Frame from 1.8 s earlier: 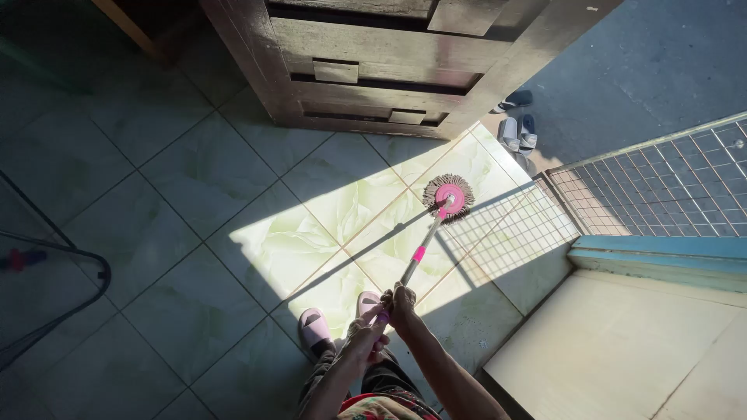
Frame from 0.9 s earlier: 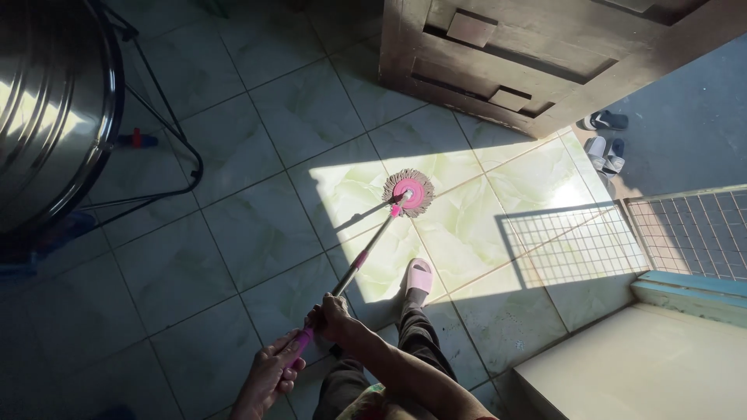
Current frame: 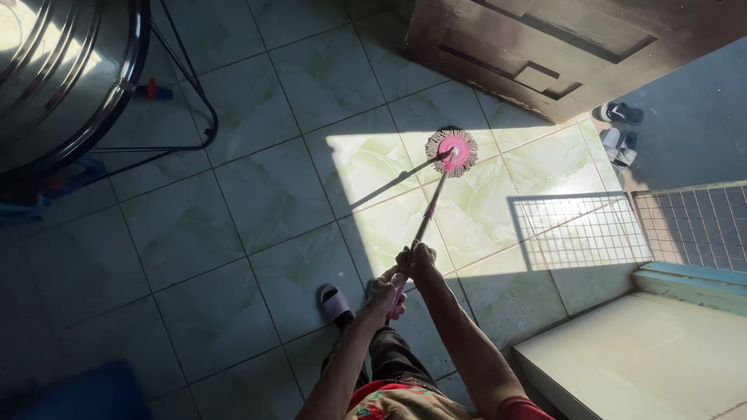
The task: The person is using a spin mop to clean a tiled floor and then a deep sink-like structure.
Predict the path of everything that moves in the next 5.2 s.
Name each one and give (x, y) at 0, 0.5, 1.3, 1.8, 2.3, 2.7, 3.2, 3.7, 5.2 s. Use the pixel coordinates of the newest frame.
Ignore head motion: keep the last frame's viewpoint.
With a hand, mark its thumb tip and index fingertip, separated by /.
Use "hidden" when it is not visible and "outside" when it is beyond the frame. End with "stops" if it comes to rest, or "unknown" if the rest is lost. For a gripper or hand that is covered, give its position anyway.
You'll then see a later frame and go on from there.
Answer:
pink spin mop with metal handle: (431, 210) (378, 263) (381, 244) (372, 256) (338, 274) (346, 246) (382, 232) (398, 167) (367, 231)
left hand: (401, 273)/(402, 266) (309, 326)/(309, 314) (313, 297)/(314, 289) (307, 331)/(311, 325) (277, 381)/(281, 371) (311, 343)/(312, 328) (398, 338)/(379, 318) (416, 253)/(399, 238) (397, 270)/(395, 268)
right hand: (409, 243)/(406, 246) (341, 290)/(339, 294) (345, 272)/(345, 274) (334, 292)/(333, 296) (305, 321)/(309, 326) (325, 286)/(330, 293) (390, 302)/(383, 301) (403, 211)/(402, 217) (406, 298)/(398, 287)

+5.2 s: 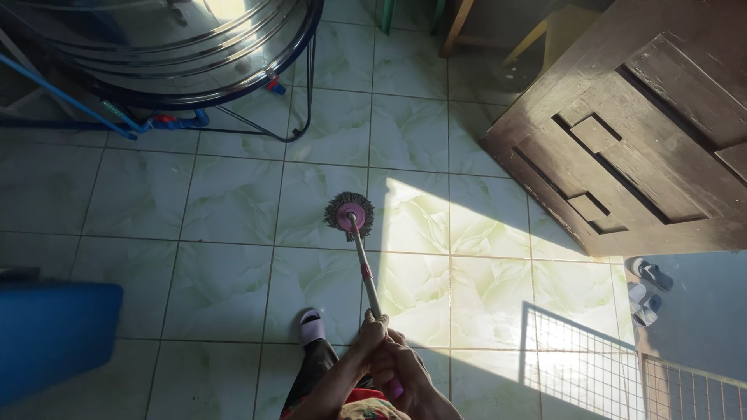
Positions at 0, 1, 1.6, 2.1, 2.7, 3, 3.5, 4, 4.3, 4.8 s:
pink spin mop with metal handle: (365, 270) (395, 211) (392, 325) (377, 342) (370, 314) (377, 290) (429, 392) (463, 417) (455, 413) (435, 413)
left hand: (385, 315)/(383, 314) (414, 272)/(401, 264) (455, 339)/(467, 341) (426, 353)/(429, 354) (380, 365)/(382, 366) (366, 348)/(369, 346) outside outside (388, 400)/(387, 408) (364, 418)/(376, 408)
right hand: (385, 338)/(380, 326) (424, 266)/(420, 268) (473, 374)/(462, 365) (450, 395)/(437, 387) (389, 393)/(386, 383) (366, 374)/(367, 367) outside outside (385, 417)/(383, 417) (376, 400)/(373, 396)

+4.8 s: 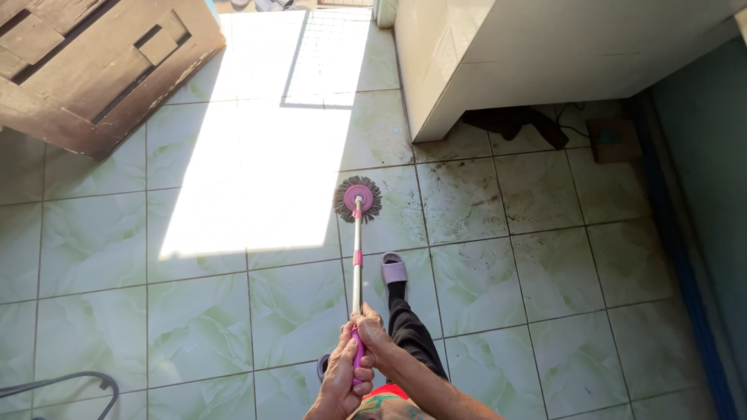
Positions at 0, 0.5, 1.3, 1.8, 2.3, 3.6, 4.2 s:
pink spin mop with metal handle: (357, 258) (369, 157) (425, 225) (418, 185) (418, 164) (398, 137) (368, 60)
left hand: (353, 339)/(350, 321) (377, 211)/(377, 200) (436, 305)/(433, 292) (443, 238)/(421, 230) (444, 221)/(422, 213) (431, 193)/(410, 189) (388, 99)/(372, 100)
right hand: (353, 312)/(350, 315) (372, 202)/(372, 205) (456, 297)/(448, 292) (446, 243)/(441, 244) (446, 226)/(442, 225) (427, 182)/(421, 184) (384, 104)/(381, 102)

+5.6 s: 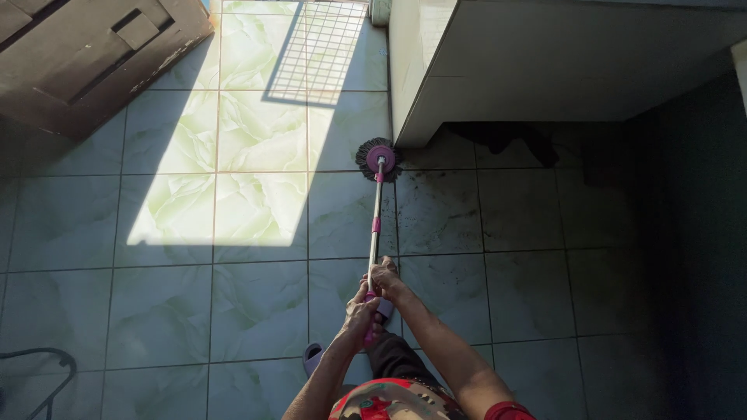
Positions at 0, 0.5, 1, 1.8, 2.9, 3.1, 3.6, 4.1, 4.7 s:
pink spin mop with metal handle: (376, 224) (348, 307) (356, 276) (344, 249) (358, 290) (338, 305) (358, 315) (474, 315) (402, 343)
left hand: (376, 300)/(364, 280) (320, 409)/(313, 385) (332, 371)/(326, 346) (317, 334)/(315, 320) (290, 354)/(287, 356) (257, 378)/(256, 377) (278, 355)/(273, 358) (426, 355)/(424, 348) (339, 376)/(336, 369)
right hand: (369, 264)/(373, 259) (336, 335)/(334, 338) (344, 305)/(345, 308) (331, 275)/(333, 280) (328, 305)/(324, 310) (301, 324)/(296, 329) (320, 319)/(312, 324) (445, 324)/(438, 331) (362, 349)/(353, 355)

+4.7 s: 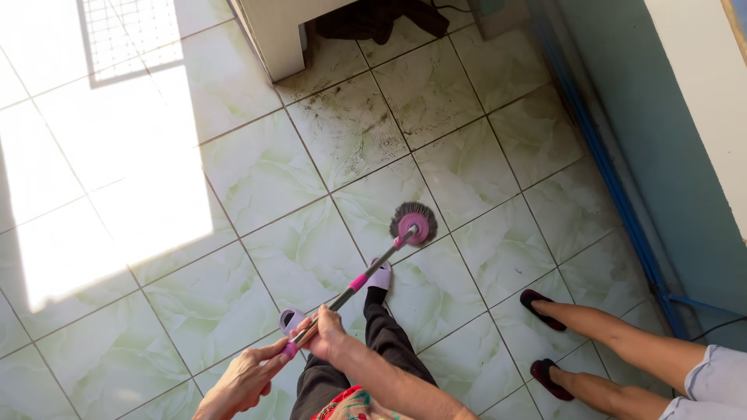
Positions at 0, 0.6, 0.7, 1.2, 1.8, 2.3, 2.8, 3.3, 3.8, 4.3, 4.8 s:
pink spin mop with metal handle: (358, 281) (449, 217) (456, 200) (386, 214) (427, 156) (352, 194) (332, 216) (325, 170) (378, 152) (406, 86) (428, 84)
left hand: (297, 344)/(296, 336) (401, 254)/(405, 250) (410, 234)/(414, 235) (365, 303)/(365, 285) (421, 224)/(418, 212) (376, 285)/(366, 271) (352, 315)/(344, 297) (362, 257)/(341, 243) (455, 241)/(419, 223) (469, 169)/(438, 156) (475, 174)/(452, 156)
right hand: (327, 302)/(320, 311) (418, 240)/(417, 242) (425, 223)/(423, 223) (364, 248)/(363, 256) (412, 200)/(412, 207) (358, 250)/(359, 253) (338, 266)/(338, 264) (338, 217)/(336, 216) (397, 189)/(395, 179) (414, 122)/(417, 120) (432, 123)/(428, 121)

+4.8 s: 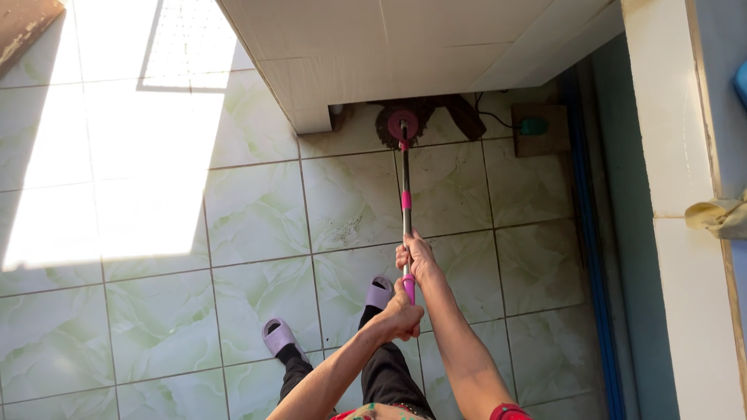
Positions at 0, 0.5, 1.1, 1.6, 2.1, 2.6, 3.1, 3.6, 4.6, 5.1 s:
pink spin mop with metal handle: (406, 201) (425, 212) (450, 246) (471, 188) (442, 176) (463, 206) (453, 235) (473, 204) (509, 219) (526, 210)
left hand: (415, 317)/(404, 283) (423, 325)/(410, 291) (436, 363)/(424, 321) (462, 268)/(452, 244) (443, 267)/(423, 240) (456, 300)/(438, 265) (439, 336)/(421, 300) (458, 286)/(448, 248) (482, 273)/(475, 249) (505, 268)/(501, 243)
right hand: (404, 235)/(404, 231) (417, 246)/(418, 245) (441, 282)/(441, 276) (457, 212)/(457, 221) (430, 208)/(432, 206) (451, 237)/(451, 244) (435, 271)/(436, 274) (458, 232)/(453, 241) (478, 251)/(473, 254) (504, 240)/(505, 238)

